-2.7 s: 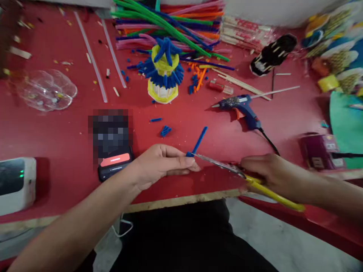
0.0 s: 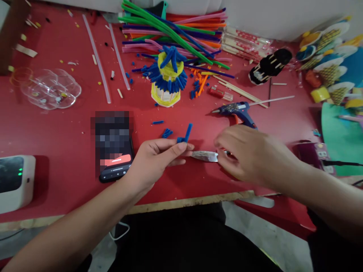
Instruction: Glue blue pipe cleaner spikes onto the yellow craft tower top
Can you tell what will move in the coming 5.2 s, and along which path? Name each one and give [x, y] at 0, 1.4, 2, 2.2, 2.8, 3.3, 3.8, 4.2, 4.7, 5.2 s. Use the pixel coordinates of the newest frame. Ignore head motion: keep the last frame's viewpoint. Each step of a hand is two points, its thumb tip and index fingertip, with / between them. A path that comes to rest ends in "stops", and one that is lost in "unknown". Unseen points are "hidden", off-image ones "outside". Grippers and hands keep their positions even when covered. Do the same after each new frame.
scissors with yellow and red handles: [220, 158] [234, 162] [233, 164] [231, 161] [241, 164] stops
blue pipe cleaner length: [188, 133] [197, 141] [189, 127] [187, 126] [183, 124] [180, 122] [183, 137] hidden hidden hidden
bunch of short blue pipe cleaner pieces: [180, 141] [186, 146] [188, 147] [180, 139] [170, 131] [157, 123] [175, 133] [174, 134] [181, 139] [175, 133]
left hand: [192, 143]/[191, 148] [188, 151]/[191, 157] [189, 151]/[193, 156] [185, 143]/[189, 143] [177, 133]/[178, 136] [166, 126]/[168, 127] [182, 136]/[180, 136] [182, 138]/[181, 141] [197, 146]/[190, 147] [174, 139]/[173, 132]
right hand: [219, 151]/[219, 156] [225, 170]/[243, 170] [225, 171]/[238, 172] [230, 168]/[240, 165] [181, 140]/[174, 124] [185, 129]/[185, 131] [180, 139]/[188, 146] [175, 149]/[185, 150] [184, 149]/[176, 139] [178, 141]/[174, 129]

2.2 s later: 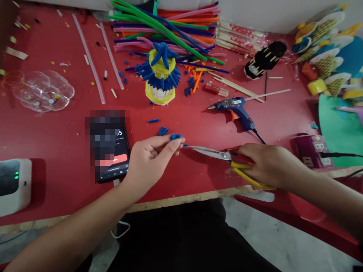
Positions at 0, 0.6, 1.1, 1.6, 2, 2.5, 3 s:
scissors with yellow and red handles: [229, 157] [236, 159] stops
blue pipe cleaner length: [182, 124] [178, 121] [174, 120] [176, 135] hidden hidden hidden
bunch of short blue pipe cleaner pieces: [176, 137] [165, 129] [151, 122] [169, 131] [169, 132] [176, 136] [171, 131]
left hand: [180, 140]/[184, 141] [171, 131]/[172, 134] [160, 124]/[162, 125] [176, 133]/[174, 134] [177, 135]/[176, 139] [191, 142]/[184, 144] [169, 137]/[168, 130]
right hand: [228, 164]/[237, 161] [177, 138]/[169, 122] [180, 126]/[180, 129] [173, 137]/[182, 143] [169, 147]/[180, 147] [179, 146]/[170, 137] [174, 139]/[170, 127]

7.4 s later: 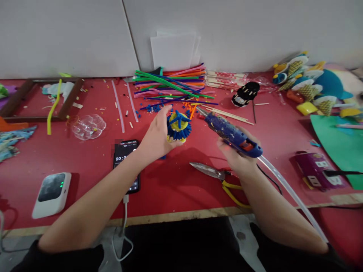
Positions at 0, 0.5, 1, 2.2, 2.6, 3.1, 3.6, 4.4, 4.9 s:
yellow and blue craft tower: [178, 127] [177, 144] [179, 148] [175, 147] [173, 144] [166, 139] [158, 135] [143, 127] [145, 127]
blue hot glue gun: [230, 134] [237, 153] [231, 160] [231, 161] [230, 162] [222, 148] [219, 141] stops
left hand: [182, 144]/[174, 109] [188, 161]/[168, 136] [188, 165]/[171, 136] [182, 162]/[167, 134] [178, 159]/[163, 131] [179, 155]/[153, 129] unknown
right hand: [215, 141]/[214, 137] [217, 158]/[217, 151] [222, 158]/[214, 154] [220, 162]/[216, 157] [219, 165]/[217, 159] unknown

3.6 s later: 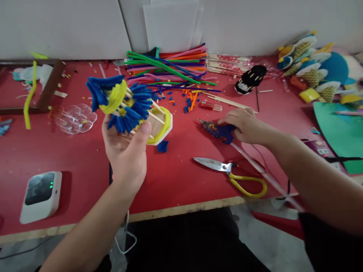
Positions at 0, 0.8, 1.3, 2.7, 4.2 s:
yellow and blue craft tower: [159, 125] [142, 116] [144, 116] [176, 132] [182, 138]
short blue pipe cleaner spike: hidden hidden hidden [218, 120] [228, 122]
right hand: [233, 132]/[216, 128] [168, 144]/[163, 144] [179, 145]/[168, 146] [213, 121]/[219, 120] [221, 130]/[231, 117]

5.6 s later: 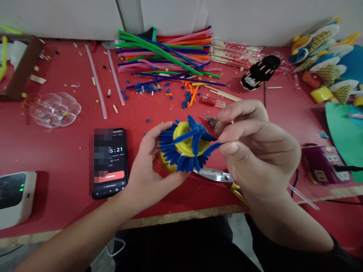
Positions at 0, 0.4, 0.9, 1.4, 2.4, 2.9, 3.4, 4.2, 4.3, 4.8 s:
yellow and blue craft tower: [184, 147] [185, 148] [185, 148] [185, 149] [186, 151] [184, 147] [182, 148] [164, 130] [157, 123] [132, 105]
short blue pipe cleaner spike: [212, 148] [206, 145] [205, 145] [205, 146] [205, 149] [197, 143] [199, 142] hidden hidden hidden
left hand: [190, 172]/[176, 128] [190, 173]/[176, 128] [191, 174]/[179, 129] [190, 174]/[179, 130] [190, 176]/[182, 129] [190, 173]/[177, 125] [189, 173]/[175, 126] [175, 152]/[152, 120] [161, 140]/[145, 118] [134, 125]/[135, 111]
right hand: [216, 145]/[217, 145] [205, 143]/[208, 142] [203, 146]/[207, 142] [204, 146]/[206, 141] [207, 147]/[203, 136] [197, 165]/[204, 146] [194, 158]/[192, 155] unknown

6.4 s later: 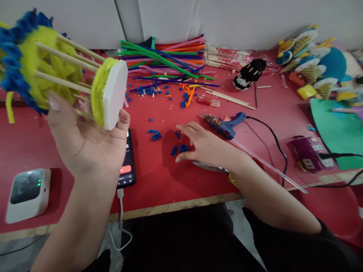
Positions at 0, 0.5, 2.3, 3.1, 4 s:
yellow and blue craft tower: [54, 72] [92, 83] [96, 92] [117, 97] [115, 98]
short blue pipe cleaner spike: hidden hidden [209, 126] hidden [186, 122]
left hand: [53, 78]/[80, 87] [91, 95]/[109, 102] [115, 101]/[107, 110] [134, 111]/[114, 110] [136, 113]/[111, 112]
right hand: [174, 158]/[171, 130] [156, 152]/[159, 108] [214, 104]/[174, 111] [166, 133]/[192, 144] [204, 81]/[206, 103]

